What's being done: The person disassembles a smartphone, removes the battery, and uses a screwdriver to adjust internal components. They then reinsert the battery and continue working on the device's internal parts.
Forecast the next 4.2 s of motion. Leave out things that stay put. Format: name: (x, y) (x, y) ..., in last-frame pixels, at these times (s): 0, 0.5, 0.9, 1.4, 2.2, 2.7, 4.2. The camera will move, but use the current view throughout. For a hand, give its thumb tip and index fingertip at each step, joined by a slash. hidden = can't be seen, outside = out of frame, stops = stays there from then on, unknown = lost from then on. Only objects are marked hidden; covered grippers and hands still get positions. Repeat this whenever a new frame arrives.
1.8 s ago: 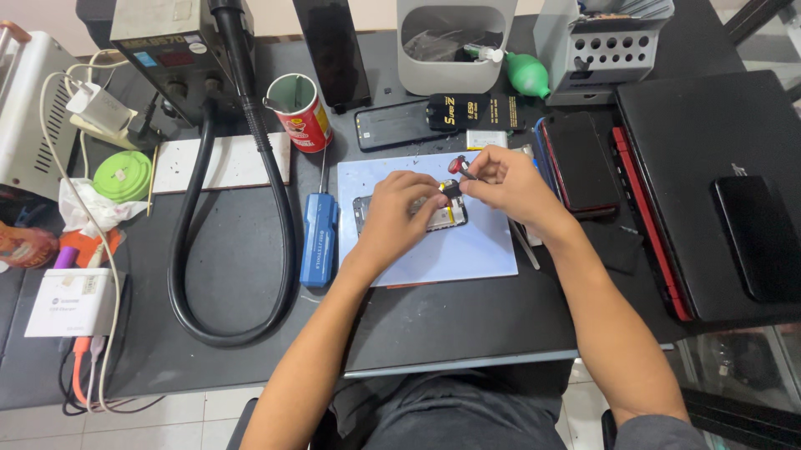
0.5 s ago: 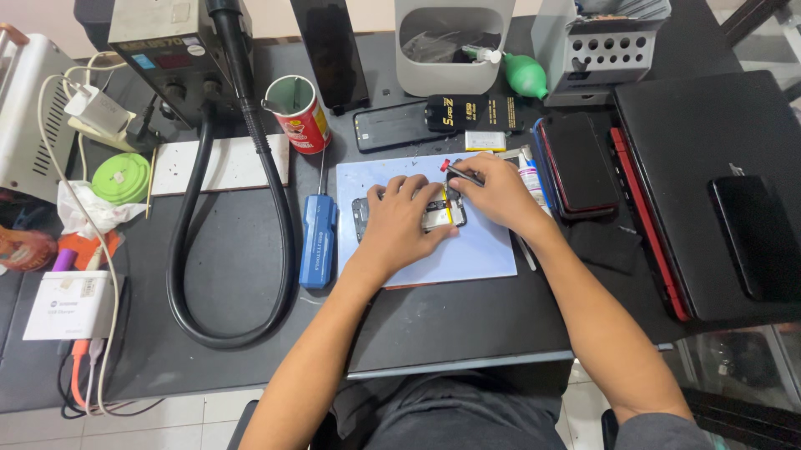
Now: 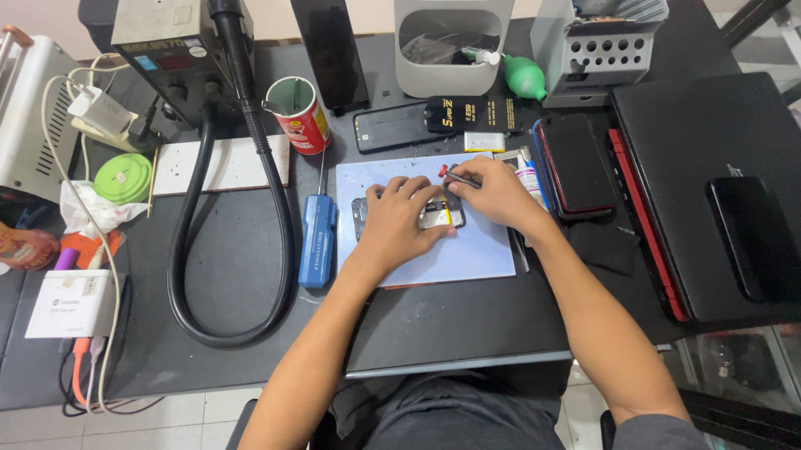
small black phone module: (452, 198) hidden hidden hidden hidden hidden (429, 178)
left hand: (453, 235)/(441, 193) (452, 234)/(451, 202) (452, 235)/(455, 206) (452, 234)/(448, 218) (456, 212)/(450, 206) (452, 212)/(448, 202) (422, 180)/(421, 175)

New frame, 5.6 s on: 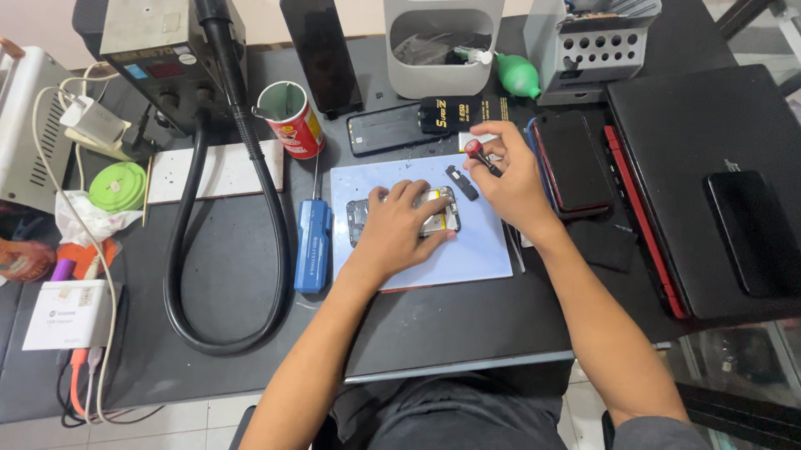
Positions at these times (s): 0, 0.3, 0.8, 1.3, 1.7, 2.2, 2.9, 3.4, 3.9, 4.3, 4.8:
red-capped precision screwdriver: (486, 161) (482, 164) (464, 194) (462, 202) (460, 199) (480, 176) (472, 187) (470, 185) (466, 192) stops
left hand: (453, 236)/(444, 204) (454, 231)/(445, 199) (455, 226)/(429, 187) (455, 227)/(434, 186) (453, 227)/(434, 181) (454, 229)/(431, 176) (449, 237)/(440, 184) (441, 235)/(436, 186) stops
right hand: (470, 165)/(476, 137) (459, 173)/(462, 161) (459, 202)/(456, 193) (460, 205)/(453, 197) (458, 202)/(447, 184) (462, 171)/(462, 168) (455, 199)/(456, 191) (452, 196)/(449, 191) (450, 209)/(449, 195) stops

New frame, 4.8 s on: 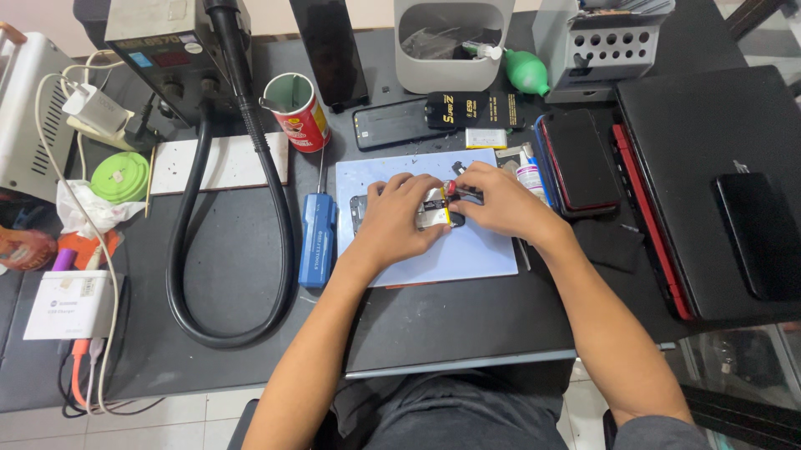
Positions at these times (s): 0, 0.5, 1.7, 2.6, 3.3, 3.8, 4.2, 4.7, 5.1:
red-capped precision screwdriver: (468, 191) (483, 175) (474, 190) (471, 187) (471, 176) (466, 176) (462, 176) (487, 162) (495, 156)
small black phone module: hidden (452, 195) hidden (395, 182) (445, 198) (431, 198) (427, 189) (425, 176) (353, 169)
left hand: (445, 232)/(439, 188) (445, 225)/(439, 192) (438, 213)/(432, 200) (410, 183)/(406, 180) (434, 204)/(436, 191) (416, 193)/(422, 183) (428, 195)/(425, 188) (418, 185)/(418, 179) (356, 174)/(356, 169)
right hand: (454, 210)/(456, 192) (462, 190)/(479, 186) (456, 199)/(451, 191) (457, 199)/(453, 188) (450, 184)/(444, 177) (444, 184)/(443, 177) (439, 184)/(438, 177) (491, 136)/(470, 133) (485, 137)/(504, 116)

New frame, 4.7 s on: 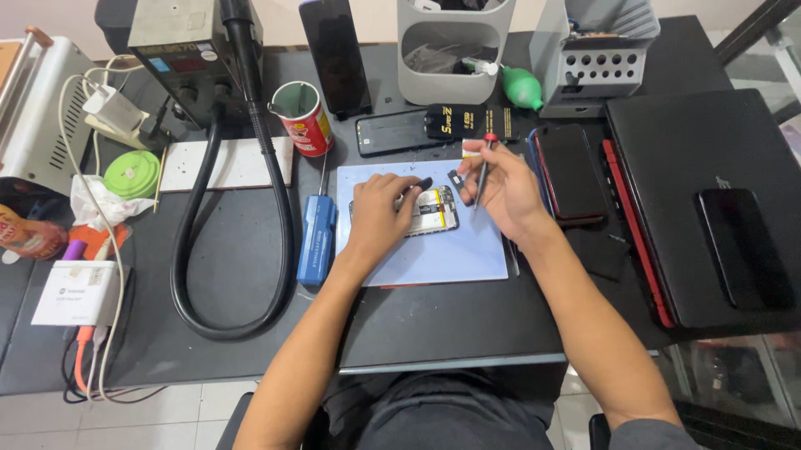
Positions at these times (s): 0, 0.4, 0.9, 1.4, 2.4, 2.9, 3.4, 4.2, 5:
red-capped precision screwdriver: (483, 172) (491, 166) (505, 161) (477, 175) (466, 190) (461, 196) (461, 198) (462, 200) (469, 191)
small black phone module: (423, 184) (355, 175) (361, 177) (379, 182) (374, 181) (374, 181) (374, 181) (376, 183) hidden
long black plastic phone cover piece: (459, 186) (459, 186) (459, 186) (464, 183) (452, 213) (452, 216) (452, 217) (448, 216) (444, 211)
left hand: (416, 192)/(417, 187) (357, 180)/(357, 176) (356, 188)/(356, 176) (373, 192)/(378, 182) (437, 239)/(428, 198) (440, 241)/(430, 198) (439, 241)/(430, 198) (378, 187)/(368, 181) (450, 142)/(448, 142)
right hand: (488, 147)/(468, 144) (482, 149)/(501, 129) (500, 145)/(502, 134) (463, 189)/(468, 162) (450, 201)/(448, 185) (447, 207)/(444, 188) (446, 209)/(452, 193) (442, 209)/(447, 196) (450, 198)/(454, 181)

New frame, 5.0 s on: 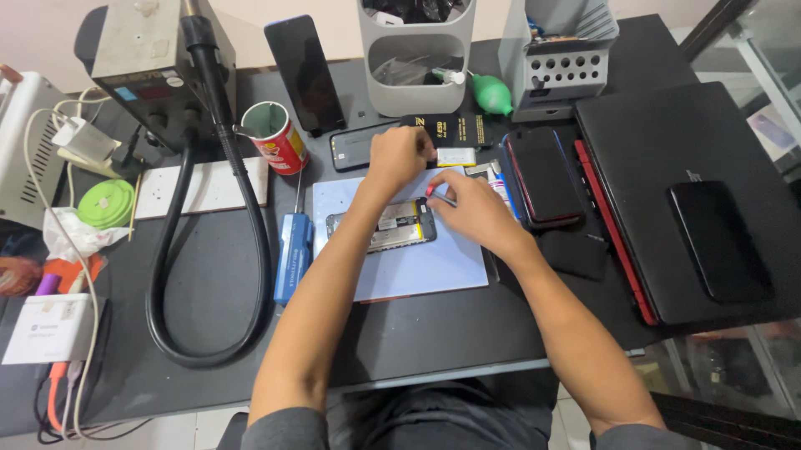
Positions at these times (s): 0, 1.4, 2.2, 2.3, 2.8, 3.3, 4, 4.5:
red-capped precision screwdriver: (444, 199) (465, 196) (465, 196) (465, 196) (465, 196) (464, 170) (469, 154) (457, 160)
opened smartphone with exposed battery: (383, 226) (385, 232) (386, 214) (392, 233) (405, 229) stops
long black plastic phone cover piece: (427, 220) (429, 232) (438, 224) (443, 229) (445, 219) stops
left hand: (429, 152)/(428, 152) (356, 267)/(370, 206) (367, 204)/(355, 179) (373, 243)/(362, 195) (382, 266)/(380, 212) (380, 227)/(373, 202) (373, 185)/(376, 184) (365, 170)/(372, 163)
right hand: (432, 207)/(435, 190) (420, 224)/(417, 199) (432, 204)/(426, 197) (430, 213)/(425, 203) (490, 179)/(505, 178) (469, 175)/(479, 171) (467, 151)/(470, 149) (459, 157)/(462, 157)

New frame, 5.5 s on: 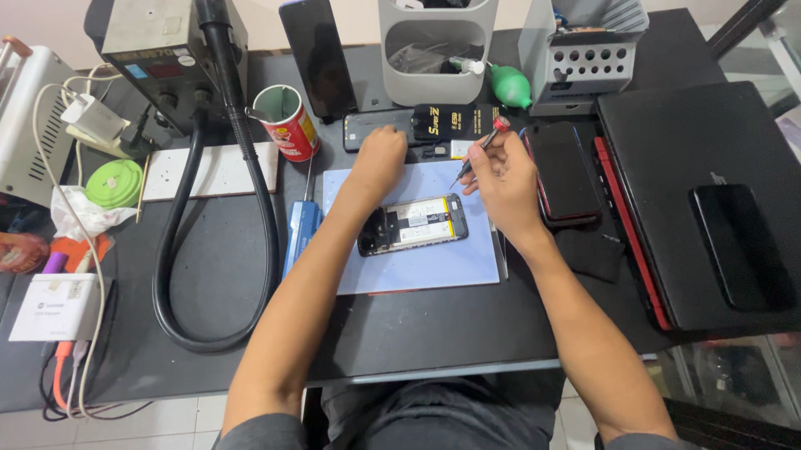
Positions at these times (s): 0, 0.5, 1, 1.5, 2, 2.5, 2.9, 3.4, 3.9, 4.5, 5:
left hand: (395, 151)/(402, 146) (372, 184)/(377, 180) (364, 165)/(375, 162) (376, 191)/(368, 187) (370, 161)/(370, 162) (384, 159)/(396, 147) (390, 158)/(397, 153) (397, 158)/(402, 152) (383, 149)/(387, 150) (384, 152)/(387, 150) (379, 154)/(382, 153)

